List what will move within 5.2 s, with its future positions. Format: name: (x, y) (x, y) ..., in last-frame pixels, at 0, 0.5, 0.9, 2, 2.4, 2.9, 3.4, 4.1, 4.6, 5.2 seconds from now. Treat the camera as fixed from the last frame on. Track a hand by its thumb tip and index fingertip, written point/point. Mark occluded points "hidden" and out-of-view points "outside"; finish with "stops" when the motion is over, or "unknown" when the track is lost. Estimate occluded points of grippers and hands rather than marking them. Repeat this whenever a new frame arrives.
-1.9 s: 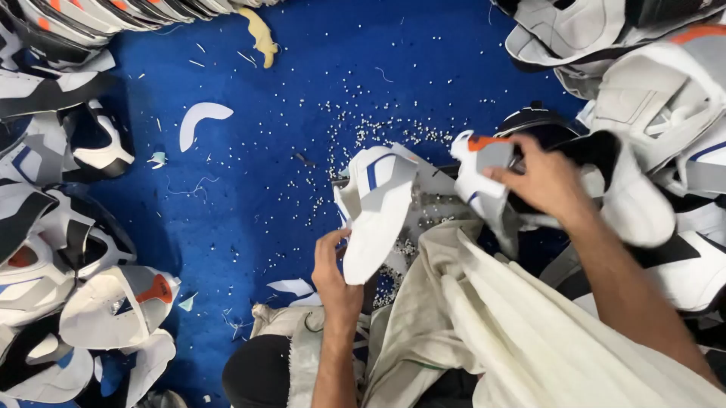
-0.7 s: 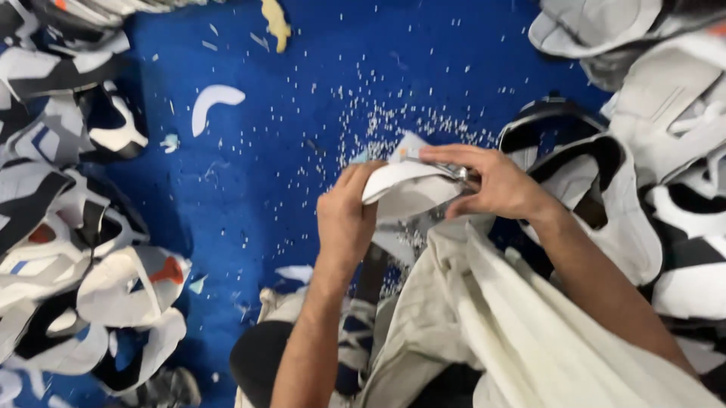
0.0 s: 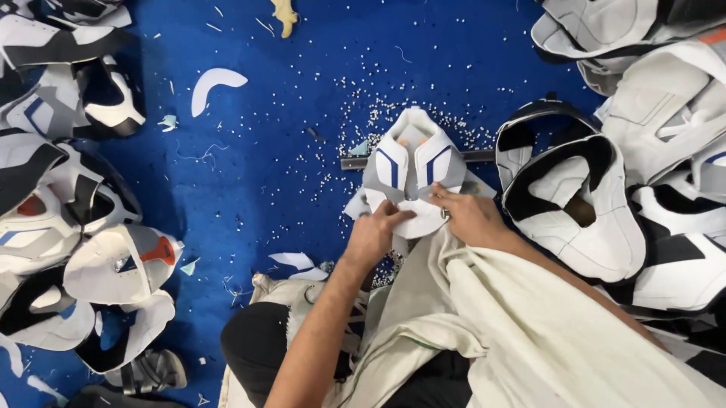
white shoe upper with blue stripes: (413, 172) (424, 160) stops
flat metal striking bar with taped handle: (372, 254) (372, 254) (357, 281) (353, 248) (395, 227) (399, 221) (405, 216) (388, 220) (401, 201) (373, 267)
small metal hole punch: (445, 213) (432, 165) (423, 170) (426, 165) (424, 175) hidden hidden (438, 131) (459, 147) (485, 167)
left hand: (390, 226)/(412, 212) (386, 298)/(360, 255) (365, 324)/(340, 288) (393, 292)/(363, 267) (404, 270)/(383, 259) (407, 263)/(387, 254) (409, 264)/(387, 246) (405, 266)/(382, 254) (406, 247)/(381, 225) (364, 253)/(335, 228)
right hand: (456, 217)/(431, 198) (426, 177)/(419, 172) (419, 180)/(414, 181) (422, 176)/(415, 175) (423, 183)/(412, 176) (418, 182)/(412, 174) (423, 175)/(412, 165) (430, 135)/(424, 140) (416, 150)/(414, 149) (480, 170)/(474, 162)

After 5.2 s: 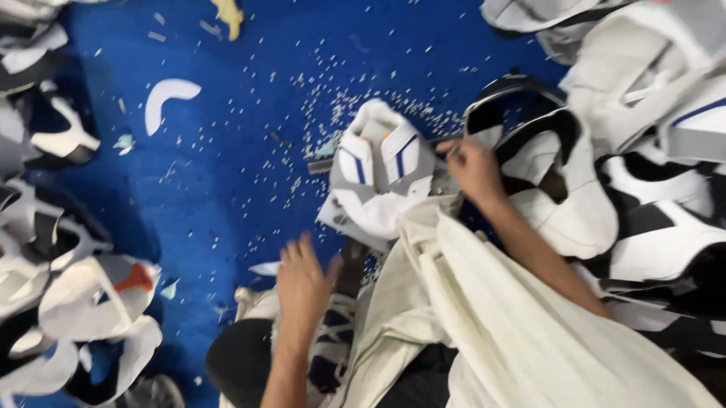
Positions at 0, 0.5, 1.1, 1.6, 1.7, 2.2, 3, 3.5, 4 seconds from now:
flat metal striking bar with taped handle: (349, 278) (349, 278) (349, 278) (349, 278) (350, 265) (307, 279) (283, 264) (341, 234) (351, 230)
small metal hole punch: (454, 152) (454, 142) (454, 129) (376, 158) (375, 158) (369, 173) (378, 154) (383, 150) (382, 170)
left hand: (339, 256)/(306, 233) (366, 184)/(328, 159) (368, 181)/(337, 163) (353, 311)/(328, 287) (355, 308)/(331, 280) (340, 349)/(300, 297) (347, 301)/(318, 287) (367, 276)/(344, 268) (370, 267)/(349, 260)
right hand: (449, 156)/(442, 148) (460, 145)/(450, 134) (449, 133)/(442, 129) (372, 167)/(370, 169) (375, 167)/(370, 168) (373, 177)/(355, 169) (374, 159)/(370, 163) (373, 152)/(372, 160) (379, 170)/(367, 163)

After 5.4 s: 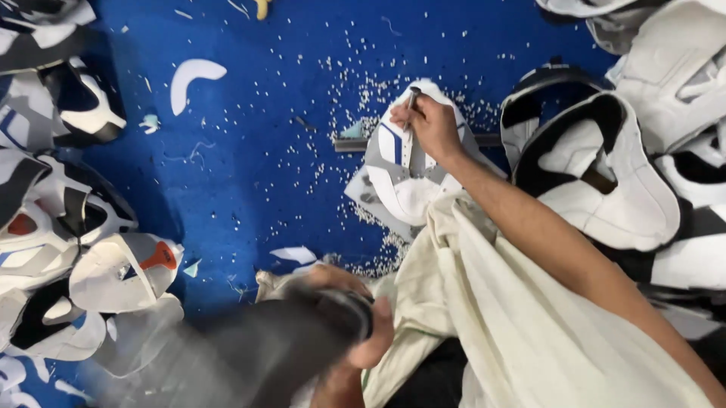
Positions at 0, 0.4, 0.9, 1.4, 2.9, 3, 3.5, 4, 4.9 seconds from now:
white shoe upper with blue stripes: (413, 156) (413, 156) (413, 156) (183, 83) (78, 177) stops
black and white shoe upper: (544, 95) (544, 95) (544, 95) (550, 85) (403, 207) (407, 198) (417, 114) (418, 152) (417, 152)
flat metal striking bar with taped handle: (250, 346) (360, 229) (378, 265) (378, 265) (378, 265) (378, 265) (378, 265) (378, 265) (358, 271)
small metal hole punch: (412, 104) (430, 94) (519, 116) (526, 97) (474, 62) (472, 131) (463, 151) (457, 165) (423, 149)
left hand: (385, 284)/(348, 267) (374, 278)/(350, 270) (368, 209)/(334, 189) (314, 180)/(310, 176) (364, 236)/(364, 206) (365, 235)/(369, 202) (387, 143)/(399, 122) (424, 223)/(420, 199) (378, 321)/(342, 277)
right hand: (400, 113)/(399, 119) (421, 112)/(413, 115) (510, 112)/(523, 82) (521, 99)/(515, 88) (447, 68)/(433, 51) (458, 153)/(434, 128) (468, 117)/(440, 95) (458, 172)/(446, 160) (419, 155)/(415, 157)

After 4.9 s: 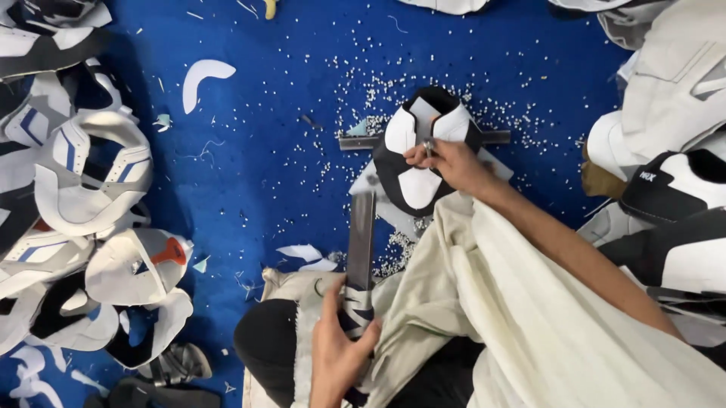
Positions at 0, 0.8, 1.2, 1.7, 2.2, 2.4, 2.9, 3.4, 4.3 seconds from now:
flat metal striking bar with taped handle: (360, 270) (355, 226) (349, 299) (363, 298) (370, 268) (402, 200) (414, 191) (391, 225) (378, 211)
small metal hole punch: (429, 148) (433, 137) (430, 148) (434, 134) (438, 126) (438, 133) (440, 126) (442, 118) (399, 167)
left hand: (379, 321)/(344, 276) (396, 273)/(373, 259) (411, 256)/(385, 238) (414, 250)/(389, 236) (413, 244)/(385, 222) (417, 247)/(392, 235) (415, 238)/(390, 213) (410, 222)/(390, 220) (396, 247)/(375, 235)
right hand: (424, 154)/(420, 157) (429, 135)/(427, 137) (426, 151)/(419, 148) (432, 140)/(421, 138) (433, 129)/(421, 125) (436, 138)/(426, 135) (437, 137)/(424, 128) (438, 118)/(430, 117) (408, 165)/(392, 162)

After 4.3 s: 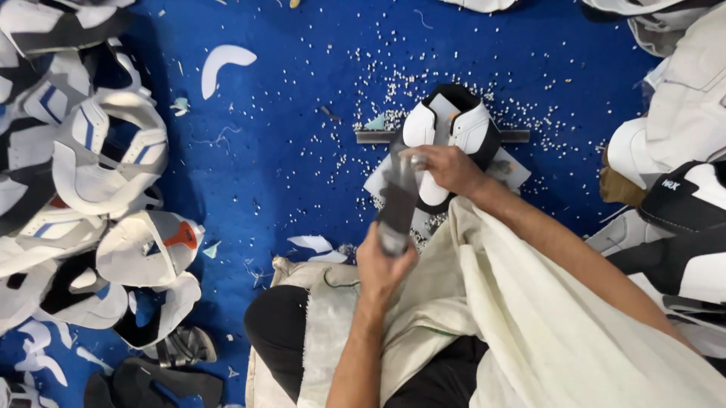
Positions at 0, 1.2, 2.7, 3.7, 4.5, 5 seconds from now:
black and white shoe upper: (447, 143) (447, 143) (447, 143) (104, 57) hidden hidden
black and white shoe upper: (481, 5) (481, 5) (481, 5) (481, 5) (430, 166) (437, 145)
flat metal striking bar with taped handle: (397, 204) (397, 193) (397, 177) (386, 247) stops
small metal hole punch: (417, 162) (423, 130) (424, 110) (533, 37) (494, 129) hidden
left hand: (412, 241)/(391, 228) (412, 236)/(388, 229) (412, 212)/(383, 197) (320, 166)/(322, 161) (417, 155)/(414, 137) (411, 186)/(423, 162)
right hand: (427, 160)/(411, 156) (418, 134)/(414, 127) (421, 110)/(419, 101) (515, 43)/(519, 21) (451, 158)/(442, 122) (482, 160)/(453, 139)

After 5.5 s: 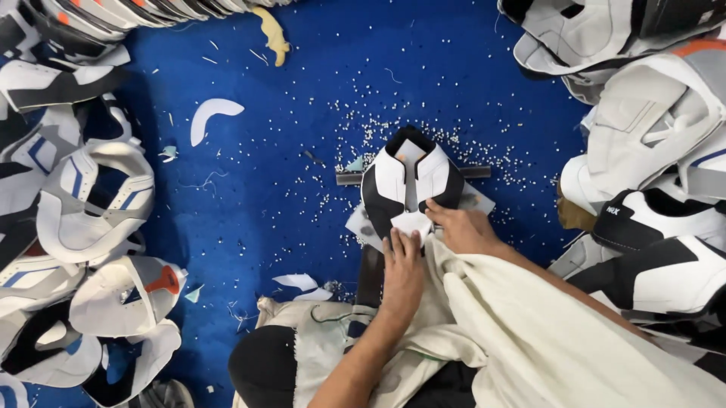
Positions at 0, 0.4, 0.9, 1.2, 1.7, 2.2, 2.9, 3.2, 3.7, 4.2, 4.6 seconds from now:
flat metal striking bar with taped handle: (370, 283) (370, 283) (370, 283) (370, 283) (370, 283) (356, 298) (392, 235) (362, 261) (405, 236) (408, 223) (395, 268)
small metal hole punch: hidden hidden hidden (521, 150) (426, 181) (425, 183) (436, 180) (432, 181) (431, 188) (434, 177) (436, 167)
left hand: (413, 259)/(412, 231) (396, 215)/(364, 196) (379, 198)/(360, 188) (380, 198)/(361, 189) (387, 330)/(350, 288) (371, 336)/(344, 299) (403, 286)/(383, 272) (400, 301)/(374, 287) (411, 283)/(389, 274) (414, 270)/(389, 250) (416, 268)/(392, 252)
right hand: (448, 225)/(429, 214) (498, 208)/(490, 197) (489, 182)/(483, 169) (499, 157)/(500, 153) (421, 185)/(417, 187) (423, 192)/(417, 193) (433, 183)/(425, 181) (427, 183)/(423, 183) (431, 192)/(423, 188) (430, 186)/(424, 180) (431, 174)/(423, 171)

